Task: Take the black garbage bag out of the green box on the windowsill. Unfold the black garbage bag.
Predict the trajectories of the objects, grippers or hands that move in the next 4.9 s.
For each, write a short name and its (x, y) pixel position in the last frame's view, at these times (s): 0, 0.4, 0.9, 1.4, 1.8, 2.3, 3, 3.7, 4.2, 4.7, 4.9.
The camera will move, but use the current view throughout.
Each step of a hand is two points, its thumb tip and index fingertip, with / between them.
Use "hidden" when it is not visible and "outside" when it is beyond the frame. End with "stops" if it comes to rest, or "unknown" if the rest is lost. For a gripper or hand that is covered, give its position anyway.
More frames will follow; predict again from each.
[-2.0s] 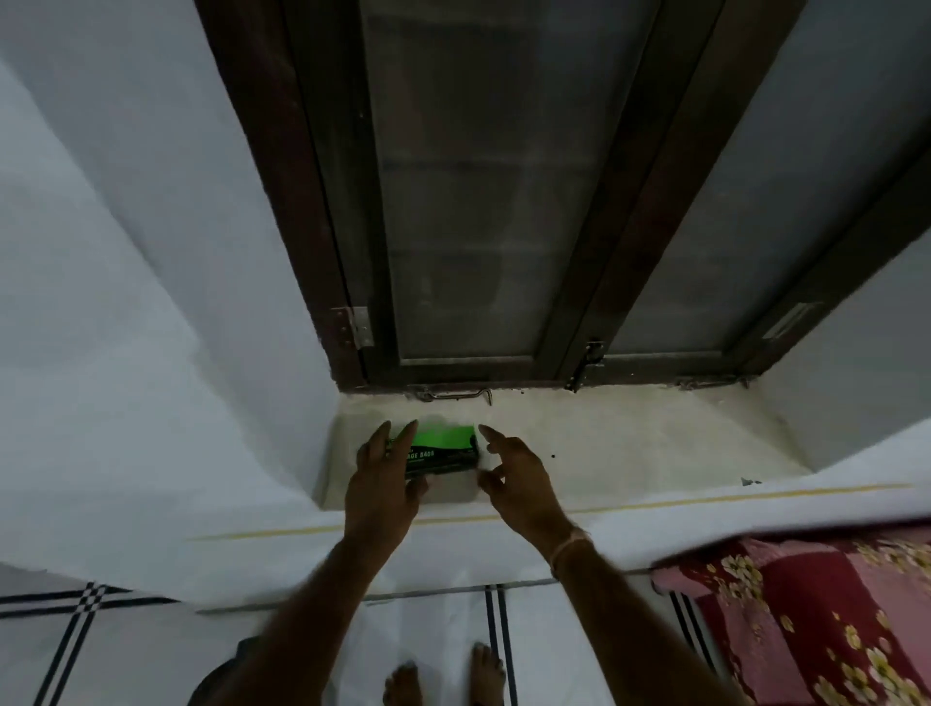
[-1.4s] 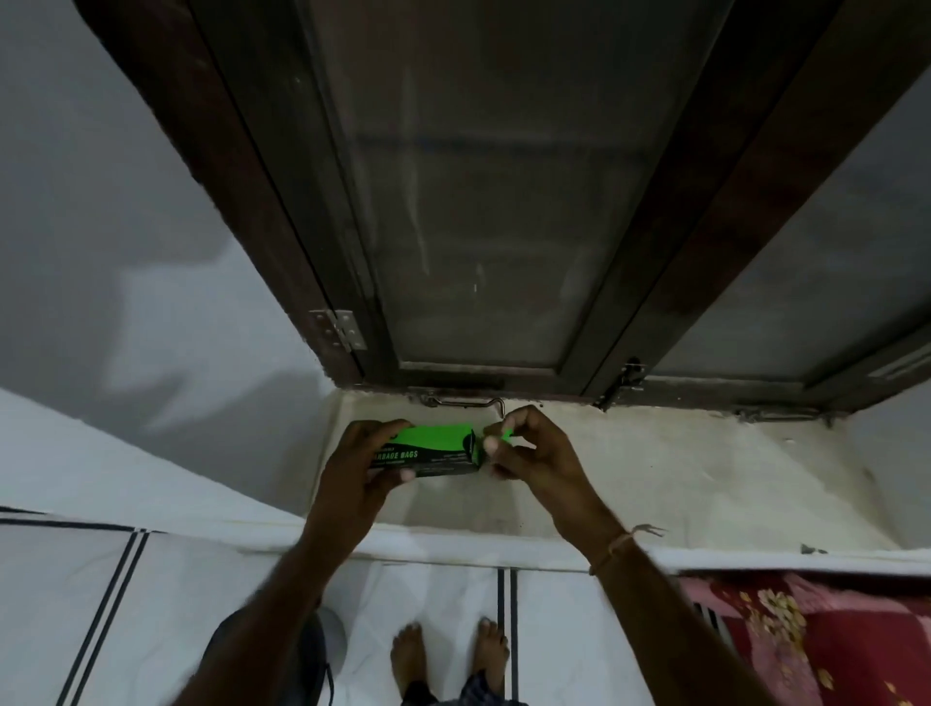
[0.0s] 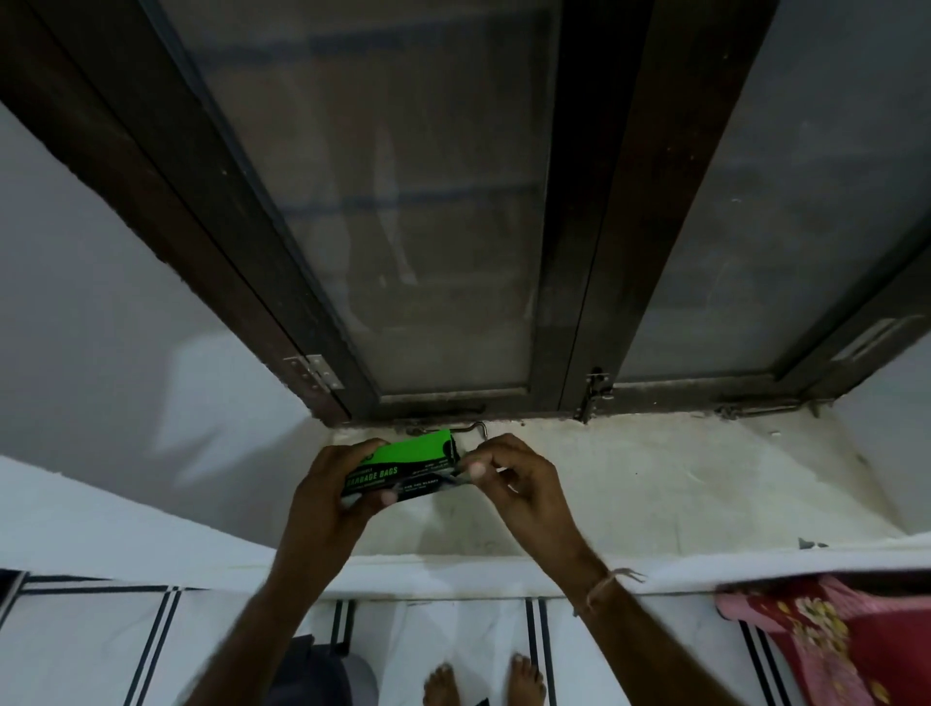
green and black garbage bag box: (403, 466) (392, 477) (402, 465) (405, 457) (404, 487) (391, 489) stops
roll of black garbage bags: hidden hidden hidden (469, 476) (509, 478) (457, 517) (410, 569) (342, 589) (337, 611) (350, 593) (351, 582)
black garbage bag: hidden hidden hidden hidden hidden hidden (453, 568) (403, 580) (402, 602) (409, 581) (415, 570)
left hand: (390, 494)/(379, 447) (382, 506)/(368, 459) (383, 495)/(388, 435) (384, 484)/(394, 427) (389, 518)/(383, 466) (439, 489)/(452, 475) (401, 515)/(433, 502) (339, 534)/(384, 519) (329, 547)/(382, 535) (339, 533)/(393, 523) (340, 529)/(395, 518)
right hand: (472, 462)/(464, 462) (453, 489)/(450, 456) (454, 494)/(454, 443) (471, 470)/(467, 453) (525, 483)/(522, 473) (469, 488)/(460, 500) (422, 503)/(427, 512) (417, 511)/(410, 519) (413, 531)/(411, 550) (410, 516)/(406, 537) (438, 510)/(416, 512)

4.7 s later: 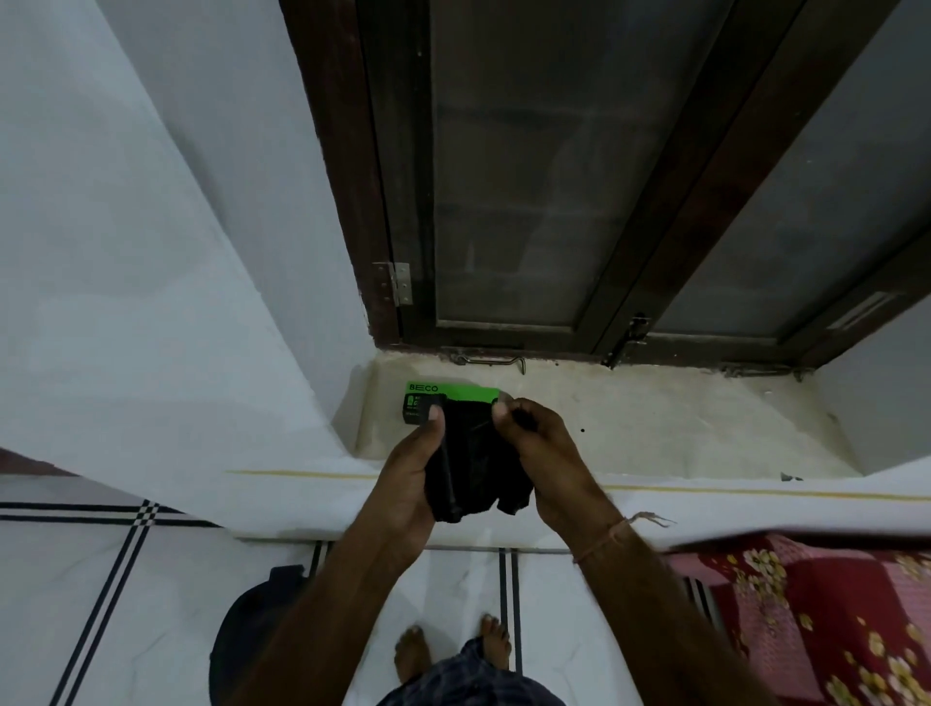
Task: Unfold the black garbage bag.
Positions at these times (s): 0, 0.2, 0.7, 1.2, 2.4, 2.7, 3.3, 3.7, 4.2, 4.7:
roll of black garbage bags: (441, 463) (439, 456) (448, 453) (454, 453) (479, 466) (467, 454) (464, 449) (470, 462) (465, 455) (448, 436)
black garbage bag: (492, 459) (495, 452) (509, 451) (514, 453) (515, 463) (527, 458) (526, 472) (518, 477) (519, 470) (531, 480)
left hand: (438, 410)/(476, 411) (437, 407)/(474, 411) (446, 407)/(485, 410) (444, 403)/(480, 406) (470, 418)/(495, 412) (449, 409)/(471, 411) (456, 399)/(477, 413) (445, 410)/(477, 421) (446, 407)/(469, 404) (437, 387)/(454, 397)
right hand: (493, 406)/(486, 426) (514, 407)/(498, 404) (507, 410)/(501, 416) (499, 399)/(492, 413) (499, 409)/(495, 416) (527, 404)/(518, 419) (497, 426)/(501, 441) (508, 416)/(503, 442) (507, 404)/(496, 429) (495, 448)/(504, 468)

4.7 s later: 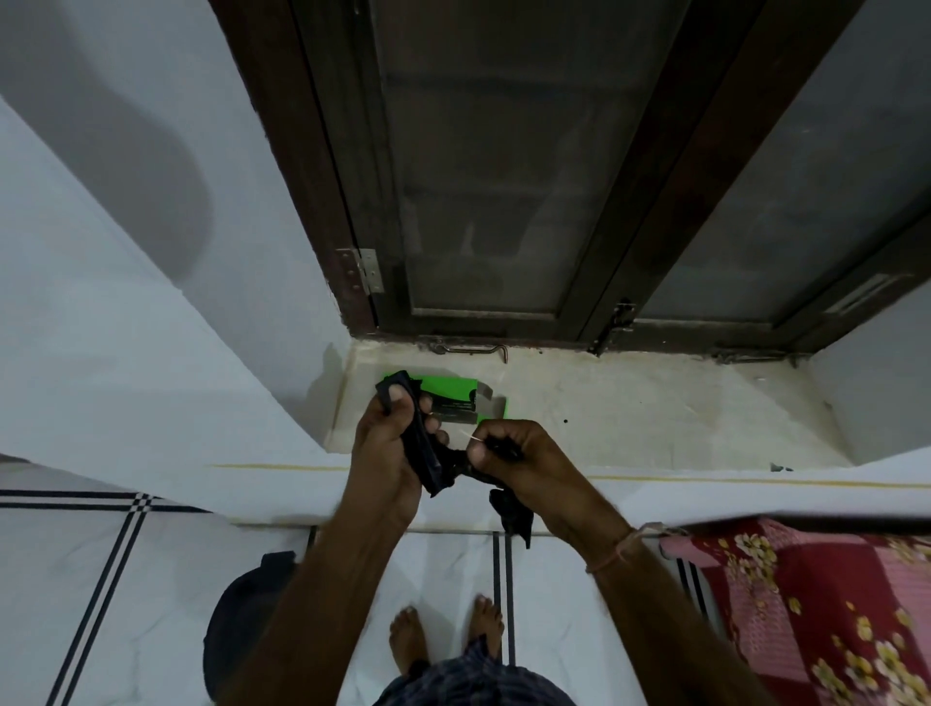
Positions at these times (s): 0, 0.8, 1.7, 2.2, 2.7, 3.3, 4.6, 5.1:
green and black garbage bag box: (435, 395) (435, 395) (431, 399) (453, 401) (458, 407) (452, 416) (439, 405) (433, 407)
roll of black garbage bags: (415, 434) (466, 426) (527, 415) (518, 390) hidden hidden hidden hidden
black garbage bag: (500, 480) (525, 516) (577, 476) (556, 463) (556, 468) (563, 481) (518, 479) (481, 508)
left hand: (402, 382)/(421, 393) (443, 399)/(447, 393) (420, 421)/(421, 378) (446, 422)/(435, 377) (450, 436)/(434, 387) (439, 445)/(429, 396) (428, 427)/(422, 381) (479, 470)/(478, 477)
right hand: (463, 447)/(472, 468) (481, 434)/(477, 411) (550, 409)/(541, 414) (537, 393)/(538, 387) (521, 405)/(523, 375) (540, 409)/(539, 379) (482, 423)/(486, 400) (491, 421)/(442, 439)

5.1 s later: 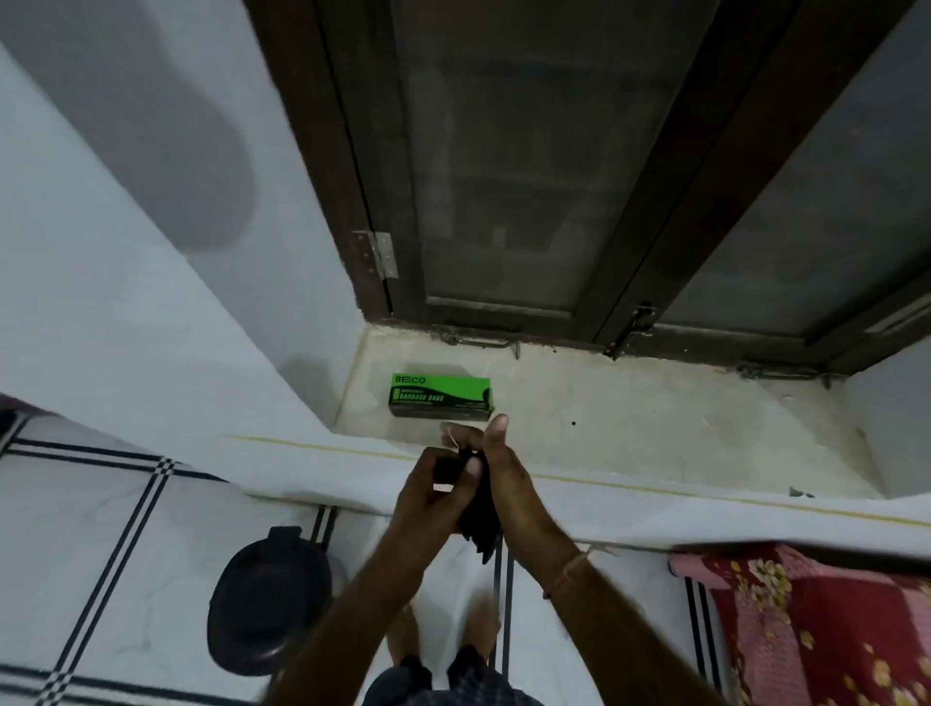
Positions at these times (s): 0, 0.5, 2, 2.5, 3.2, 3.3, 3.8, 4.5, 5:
black garbage bag: (474, 502) (239, 645) outside outside outside outside outside outside outside
left hand: (476, 464)/(474, 471) (237, 592)/(269, 578) outside outside outside outside outside outside outside
right hand: (490, 415)/(443, 429) (263, 559)/(244, 564) outside outside outside outside outside outside outside

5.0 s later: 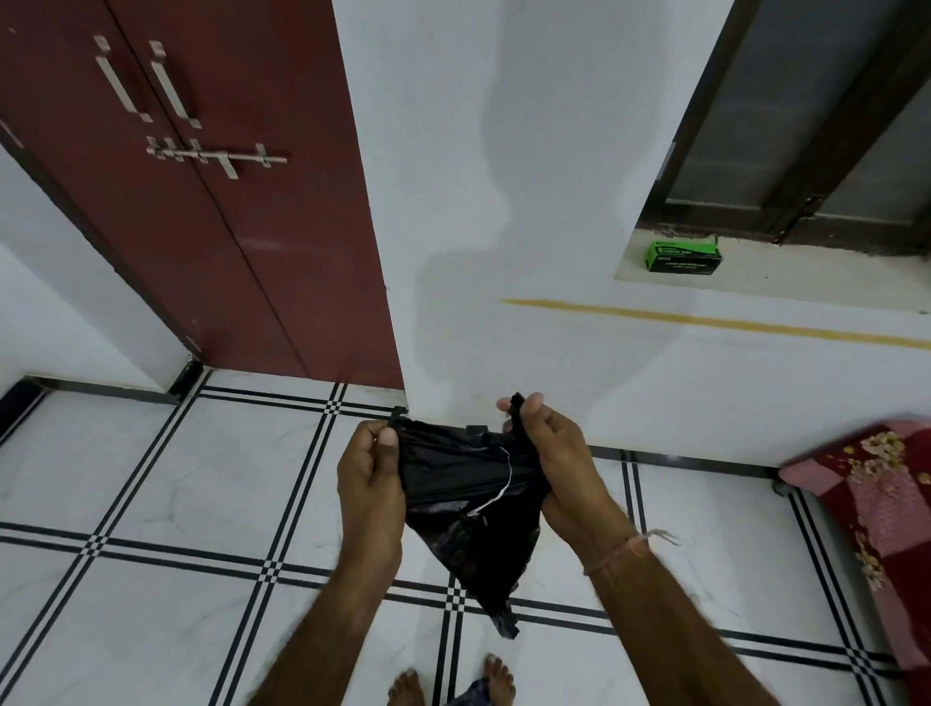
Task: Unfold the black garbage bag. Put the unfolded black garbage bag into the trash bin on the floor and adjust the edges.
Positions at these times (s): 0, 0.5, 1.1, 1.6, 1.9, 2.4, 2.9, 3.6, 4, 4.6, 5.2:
black garbage bag: (470, 502) (484, 474) (533, 473) (518, 455) (496, 446) (488, 457) (467, 407) (424, 373) (445, 383) (435, 485) (426, 489)
left hand: (386, 427)/(408, 441) (411, 437)/(428, 450) (524, 439)/(517, 453) (478, 421)/(500, 427) (416, 445)/(444, 441) (360, 438)/(393, 443) (389, 317)/(409, 328) (331, 353)/(340, 362) (353, 324)/(368, 337) (325, 446)/(345, 443) (326, 441)/(359, 449)
right hand: (521, 394)/(497, 416) (550, 392)/(525, 405) (552, 374)/(557, 386) (550, 422)/(546, 436) (572, 426)/(564, 433) (609, 410)/(599, 396) (527, 337)/(510, 324) (520, 440)/(512, 432) (529, 302)/(524, 301) (599, 430)/(543, 447) (566, 429)/(512, 448)

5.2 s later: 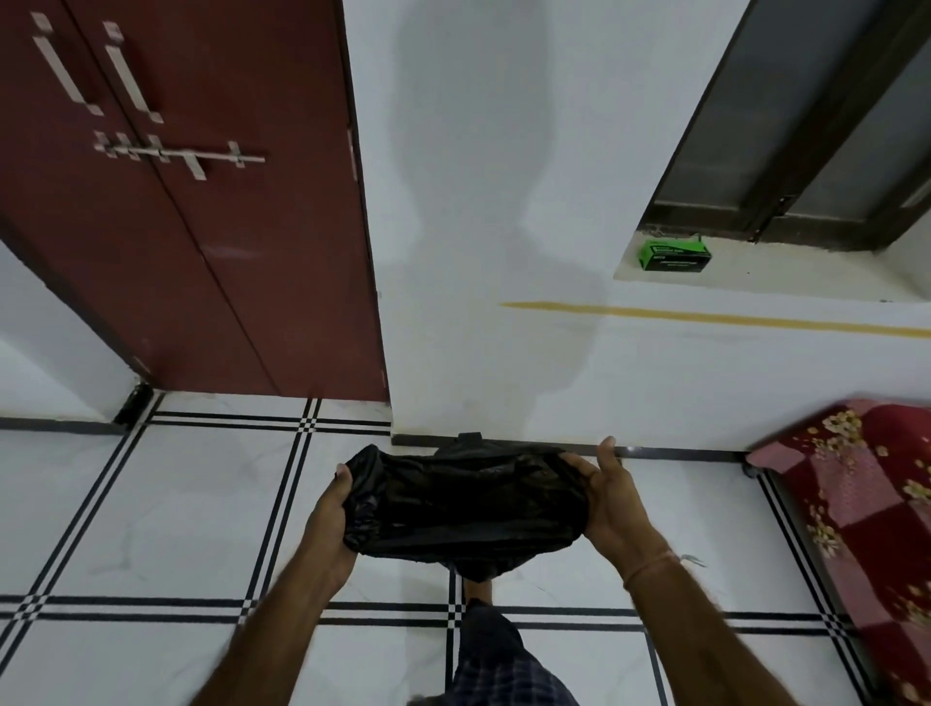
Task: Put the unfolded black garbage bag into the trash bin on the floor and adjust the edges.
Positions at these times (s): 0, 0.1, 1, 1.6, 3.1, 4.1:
black garbage bag: (465, 507) (468, 502) (486, 462) (487, 480) (476, 483) (476, 489)
left hand: (348, 465)/(383, 469) (356, 460)/(390, 466) (450, 460)/(450, 455) (441, 470)/(446, 469) (433, 486)/(438, 485) (431, 520)/(441, 524)
right hand: (609, 431)/(548, 455) (608, 433)/(549, 454) (560, 441)/(529, 444) (548, 456)/(522, 465) (541, 469)/(518, 475) (521, 512)/(513, 520)

